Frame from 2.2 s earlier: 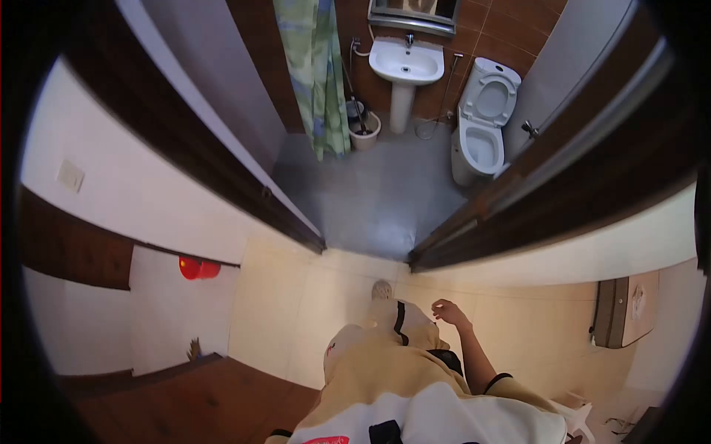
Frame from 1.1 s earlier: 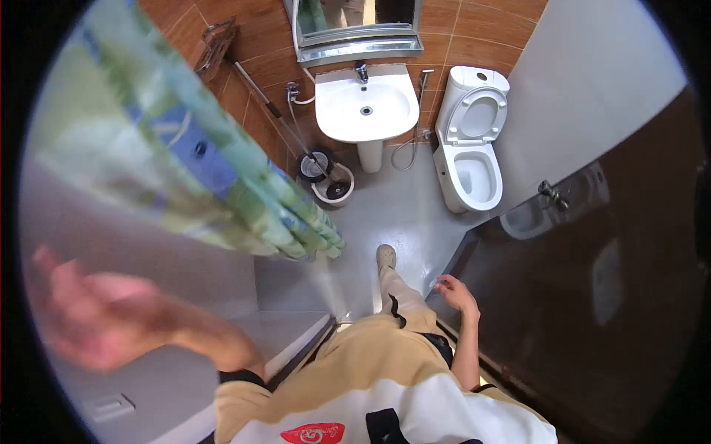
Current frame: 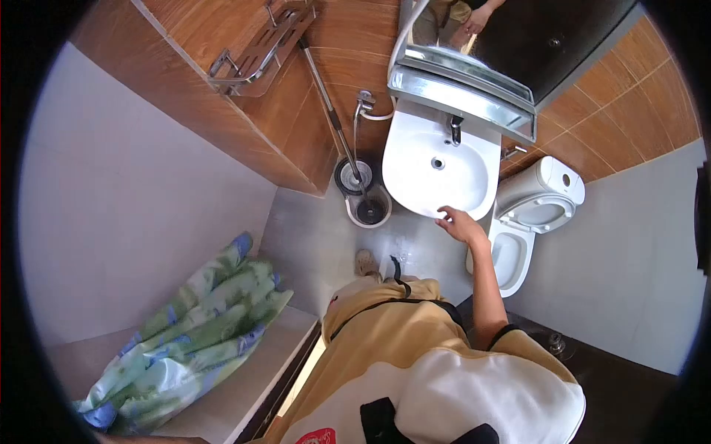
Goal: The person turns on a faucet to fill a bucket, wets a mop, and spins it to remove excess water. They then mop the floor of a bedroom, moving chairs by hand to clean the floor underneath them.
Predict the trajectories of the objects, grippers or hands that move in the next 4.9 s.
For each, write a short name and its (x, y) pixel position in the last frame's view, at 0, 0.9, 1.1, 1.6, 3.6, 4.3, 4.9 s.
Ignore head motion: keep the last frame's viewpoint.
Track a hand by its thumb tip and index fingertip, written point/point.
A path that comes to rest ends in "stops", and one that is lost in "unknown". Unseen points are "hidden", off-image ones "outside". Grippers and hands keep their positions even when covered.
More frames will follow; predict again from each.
green floral shower curtain: (194, 339) (302, 302) (302, 302) hidden (246, 367) (294, 364) (265, 386)
right hand: (437, 221)/(440, 212) (468, 252)/(466, 252) (459, 304)/(457, 307) (466, 278)/(464, 279) (460, 257)/(453, 254) (459, 266)/(455, 266) (456, 270)/(452, 268)

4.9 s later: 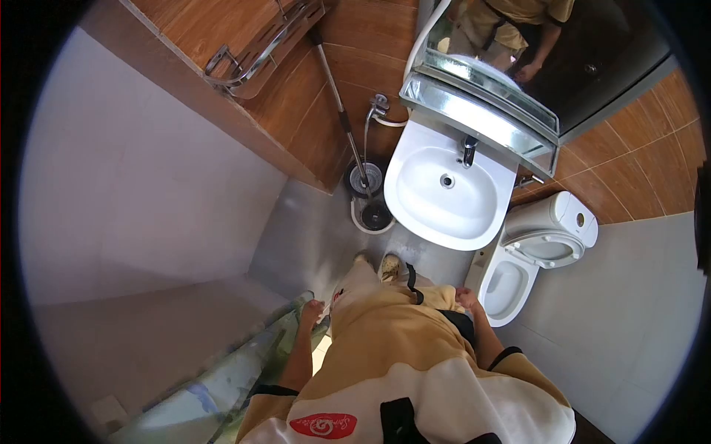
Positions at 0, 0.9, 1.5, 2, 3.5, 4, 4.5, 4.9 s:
left hand: (322, 307)/(323, 308) (333, 301)/(333, 304) (335, 293)/(335, 299) (335, 294)/(336, 299) (358, 273)/(356, 275) (346, 280)/(347, 282) (350, 282)/(350, 284) (352, 282)/(352, 284)
right hand: (455, 295)/(452, 292) (453, 290)/(448, 288) (456, 291)/(452, 288) (483, 255)/(480, 260) (546, 368)/(544, 373) stops

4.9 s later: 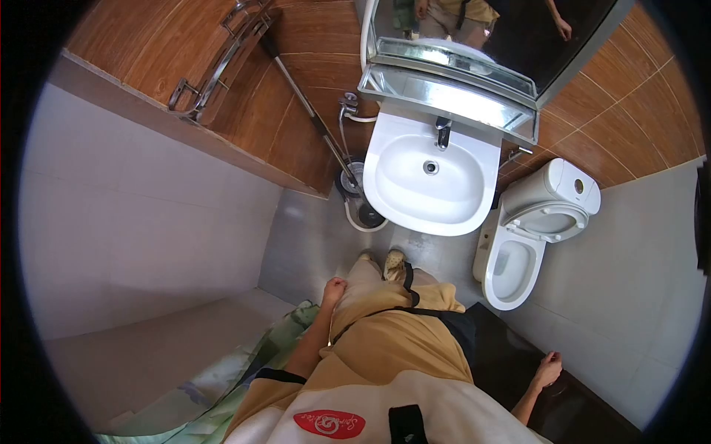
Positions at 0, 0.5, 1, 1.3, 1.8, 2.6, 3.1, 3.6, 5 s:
left hand: (345, 282)/(346, 284) (344, 284)/(344, 286) (344, 282)/(345, 284) (344, 281)/(344, 284) (334, 174)/(331, 173) (348, 102)/(347, 88) (354, 130)/(361, 110) (346, 141)/(342, 141) (348, 115)/(350, 98)
right hand: (553, 352)/(555, 355) (554, 352)/(555, 355) (551, 347)/(551, 350) (550, 346)/(551, 350) (548, 351)/(548, 353) (405, 404)/(403, 404) (411, 392)/(410, 392) (404, 380)/(402, 380) (414, 379)/(411, 378)

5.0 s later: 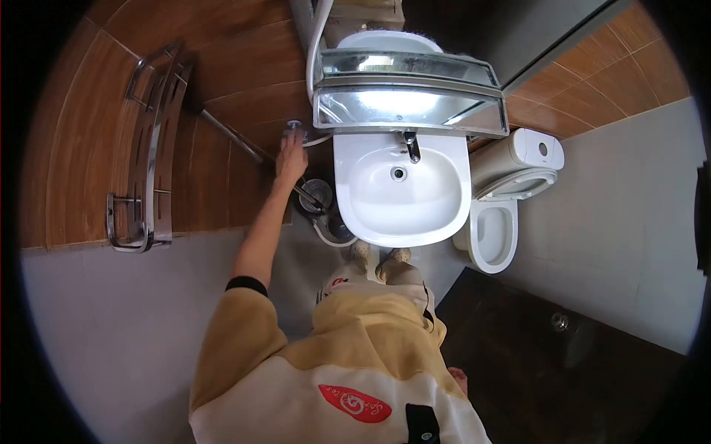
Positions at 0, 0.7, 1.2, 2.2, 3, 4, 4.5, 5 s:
left hand: (303, 152)/(299, 132) (303, 129)/(303, 132) (305, 127)/(304, 132) (307, 128)/(308, 127) (308, 124)/(308, 127) (309, 125)/(309, 126) (309, 126)/(309, 128) (299, 149)/(303, 149)
right hand: (452, 368)/(448, 368) (441, 378)/(439, 377) (449, 366)/(447, 365) (440, 369)/(437, 367) (442, 367)/(439, 366) (436, 368)/(435, 367) stops

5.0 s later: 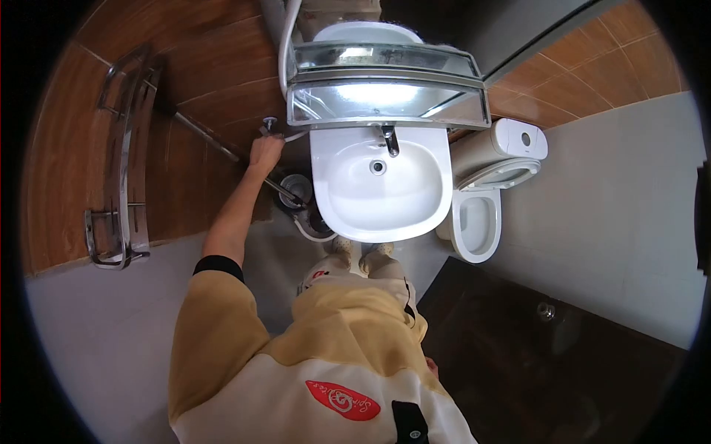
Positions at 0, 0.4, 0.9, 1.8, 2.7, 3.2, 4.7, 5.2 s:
spin mop with metal handle: (235, 159) (235, 159) (235, 159) (235, 159) (235, 159) (224, 166) (403, 368) (418, 387)
mop bucket with spinner basket: (303, 208) (303, 208) (303, 208) (303, 208) (303, 208) (303, 208) (303, 208) (323, 238)
left hand: (275, 146)/(279, 146) (274, 141)/(269, 128) (279, 135)/(265, 128) (284, 127)/(273, 128) (252, 142)/(238, 143) (244, 148)/(243, 155) (387, 282)/(378, 283) (411, 299)/(400, 304)
right hand: (423, 358)/(421, 356) (428, 349)/(425, 348) (425, 347)/(423, 347) (426, 358)/(424, 358) (427, 347)/(424, 346) (473, 288)/(472, 282) (436, 385)/(445, 376) (474, 402)/(477, 385)

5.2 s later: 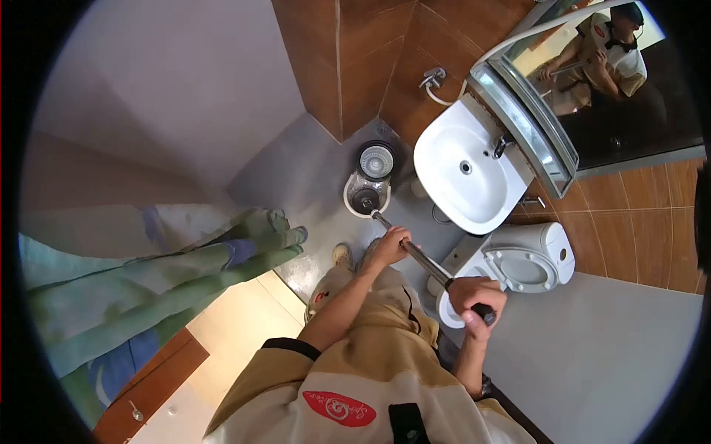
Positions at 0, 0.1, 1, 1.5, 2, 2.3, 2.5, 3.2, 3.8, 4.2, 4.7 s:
spin mop with metal handle: (417, 255) (410, 260) (345, 238) (348, 251) (346, 255) (343, 258) (343, 253) (370, 242) (396, 258) (395, 246) (340, 212)
mop bucket with spinner basket: (371, 180) (367, 188) (356, 202) (356, 202) (356, 202) (356, 202) (356, 202) (356, 202) (355, 193) stops
left hand: (418, 247)/(405, 243) (413, 254)/(402, 249) (383, 236)/(379, 234) (383, 244)/(377, 242) (380, 247)/(382, 241) (378, 248)/(377, 242) (369, 246)/(371, 241) (346, 234)/(344, 227) (362, 215)/(361, 223) (346, 227)/(355, 234) (344, 217)/(349, 224)
right hand: (465, 315)/(467, 310) (468, 318)/(468, 314) (388, 288)/(416, 279) (388, 328)/(430, 308) (389, 331)/(430, 314) (379, 328)/(418, 310) (362, 304)/(398, 294) (395, 298)/(396, 292) (445, 230)/(445, 239) (452, 205)/(449, 223) (318, 254)/(327, 254)

